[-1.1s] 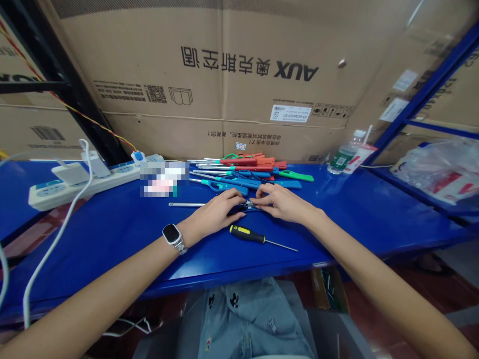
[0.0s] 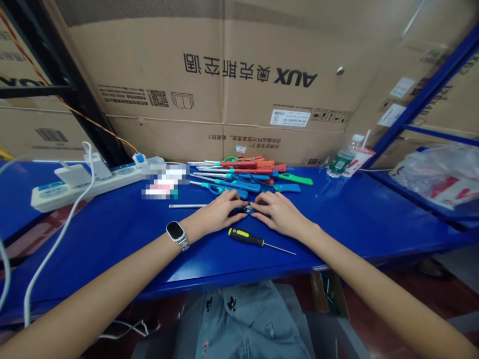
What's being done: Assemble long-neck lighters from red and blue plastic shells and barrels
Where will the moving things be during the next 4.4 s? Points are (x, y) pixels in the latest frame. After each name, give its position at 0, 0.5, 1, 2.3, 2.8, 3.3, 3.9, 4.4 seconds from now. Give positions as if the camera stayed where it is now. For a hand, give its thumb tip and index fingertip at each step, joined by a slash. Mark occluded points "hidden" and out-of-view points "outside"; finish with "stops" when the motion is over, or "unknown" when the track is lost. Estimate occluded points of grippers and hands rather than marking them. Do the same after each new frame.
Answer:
blue lighter body with metal barrel: (242, 208) (242, 209) (242, 210) (228, 209) stops
left hand: (246, 216)/(250, 208) (247, 215)/(250, 204) (248, 216)/(250, 209) (218, 215)/(222, 202) (213, 210)/(217, 213) (216, 210)/(218, 201) (222, 191)/(223, 193) (225, 187)/(228, 183)
right hand: (252, 215)/(249, 210) (254, 211)/(249, 209) (252, 213)/(250, 212) (255, 213)/(248, 208) (255, 213)/(249, 207) (254, 212)/(249, 205) (251, 178)/(251, 179) (250, 188)/(247, 189)

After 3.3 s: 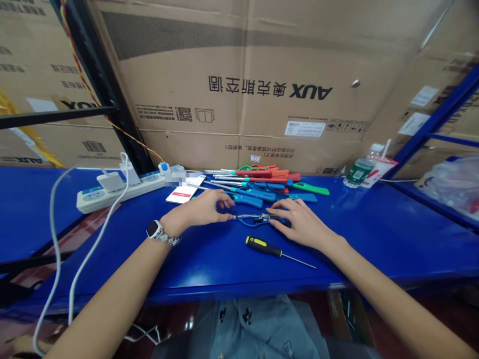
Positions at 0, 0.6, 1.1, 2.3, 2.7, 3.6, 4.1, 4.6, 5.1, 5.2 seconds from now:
small green barrel collar: (195, 200) (195, 200) (195, 200) (200, 202) (228, 210) (227, 210) (227, 210) (227, 210) hidden hidden
green plastic trigger: hidden hidden hidden hidden hidden hidden hidden (240, 187) (251, 192) (252, 191)
blue long-neck lighter: hidden hidden (251, 192) (251, 192) (251, 192) (256, 179) (254, 182) (251, 187) hidden hidden
left hand: (233, 217)/(235, 208) (240, 198)/(240, 200) (243, 194)/(246, 190) (204, 206)/(201, 203) (230, 206)/(229, 203) (249, 193)/(247, 193) (243, 194)/(244, 192) (237, 189)/(236, 190) (251, 197)/(245, 188) (252, 198)/(252, 184)
right hand: (271, 220)/(264, 213) (266, 186)/(266, 187) (267, 196)/(264, 196) (226, 183)/(226, 187) (254, 197)/(253, 191) (262, 183)/(261, 181) (261, 188)/(256, 177) (260, 193)/(252, 180) (249, 204)/(250, 200) (251, 202)/(251, 202)

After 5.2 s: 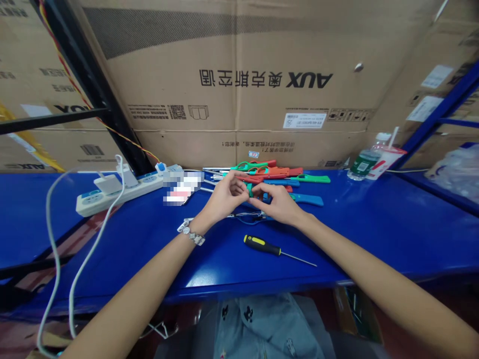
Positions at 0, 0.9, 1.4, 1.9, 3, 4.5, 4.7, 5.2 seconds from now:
blue lighter body with metal barrel: (242, 215) (242, 215) (244, 216) (246, 215) (246, 214) (249, 212) (249, 213) (253, 210)
green plastic trigger: (249, 188) (252, 200) (248, 217) (250, 216) (253, 214) (250, 212) (251, 212) (256, 210)
left hand: (250, 196)/(249, 181) (249, 200)/(252, 201) (241, 215)/(243, 219) (241, 212)/(242, 220) (246, 211)/(247, 215) (243, 215)/(247, 221) (242, 215)/(247, 219) (250, 197)/(254, 199)
right hand: (248, 200)/(249, 200) (253, 198)/(256, 206) (259, 214)/(261, 207) (258, 214)/(263, 209) (250, 215)/(251, 213) (254, 212)/(254, 214) (253, 213)/(250, 210) (283, 203)/(285, 195)

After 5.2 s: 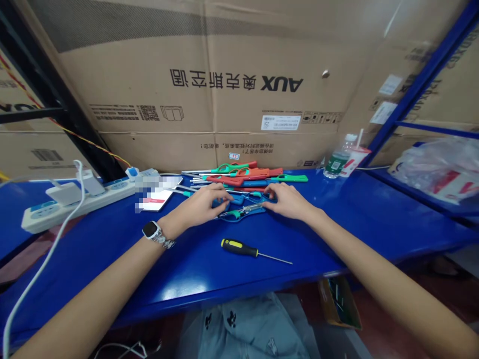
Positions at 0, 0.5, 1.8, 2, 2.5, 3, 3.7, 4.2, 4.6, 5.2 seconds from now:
blue lighter body with metal barrel: (232, 213) (229, 214) (222, 214) (221, 214) (224, 214) (224, 214) (220, 215) (222, 215) (225, 216) (228, 215)
blue plastic half shell: (256, 198) (256, 188) (235, 209) (232, 206) (236, 199) (240, 203) (237, 211) (238, 211) (241, 212) (244, 212)
left hand: (227, 201)/(233, 203) (251, 183)/(251, 179) (221, 214)/(223, 214) (222, 211)/(222, 209) (219, 219)/(219, 217) (216, 215)/(221, 216) (211, 220)/(218, 211) (220, 221)/(224, 213) (234, 222)/(229, 213) (241, 223)/(236, 210)
right hand: (263, 204)/(265, 196) (259, 192)/(247, 187) (242, 216)/(234, 208) (239, 210)/(231, 208) (243, 200)/(235, 196) (239, 215)/(229, 198) (235, 222)/(226, 208) (239, 222)/(231, 208) (241, 220)/(234, 209) (244, 218)/(239, 205)

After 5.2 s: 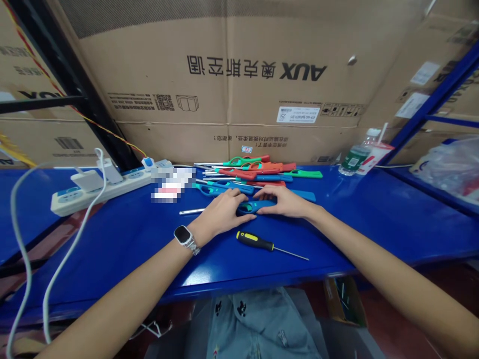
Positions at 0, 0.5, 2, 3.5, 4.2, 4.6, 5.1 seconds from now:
blue lighter body with metal barrel: (241, 207) (244, 207) (243, 209) (233, 210) (234, 210) (233, 210) (231, 181)
blue plastic half shell: (257, 205) (257, 206) (257, 208) (247, 208) (243, 209) (240, 209) (238, 191)
left hand: (254, 216)/(248, 203) (251, 214)/(248, 205) (252, 216)/(252, 203) (239, 219)/(238, 205) (243, 217)/(242, 207) (247, 220)/(241, 209) (235, 177)/(238, 192)
right hand: (257, 212)/(252, 199) (262, 212)/(260, 204) (260, 213)/(257, 202) (251, 214)/(250, 206) (242, 215)/(239, 207) (237, 209)/(242, 208) (236, 186)/(242, 198)

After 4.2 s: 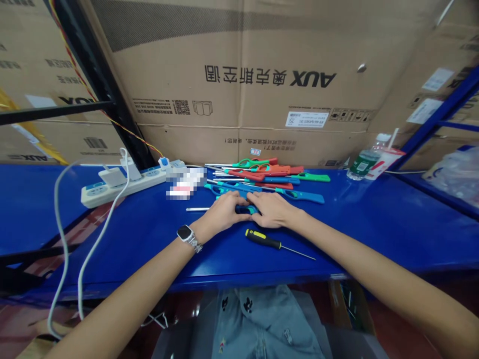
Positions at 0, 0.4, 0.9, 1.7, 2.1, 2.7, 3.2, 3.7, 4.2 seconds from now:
blue lighter body with metal barrel: (242, 208) (242, 209) (242, 180) (210, 175) (219, 183) (232, 191) stops
small green barrel collar: hidden hidden hidden (219, 199) (224, 198) (276, 172) (266, 181) (268, 182) (270, 182)
blue plastic half shell: (251, 208) (248, 208) (248, 191) hidden hidden hidden hidden hidden hidden
left hand: (251, 216)/(250, 207) (255, 219)/(249, 208) (246, 177)/(248, 191) (216, 178)/(214, 187) (222, 184)/(219, 193) (234, 194)/(231, 200) stops
right hand: (251, 214)/(248, 206) (246, 208)/(250, 208) (246, 185)/(251, 197) (220, 202)/(218, 197) (226, 202)/(225, 202) (276, 169)/(280, 176) (266, 177)/(269, 180) (265, 176)/(270, 185) (270, 169)/(275, 180)

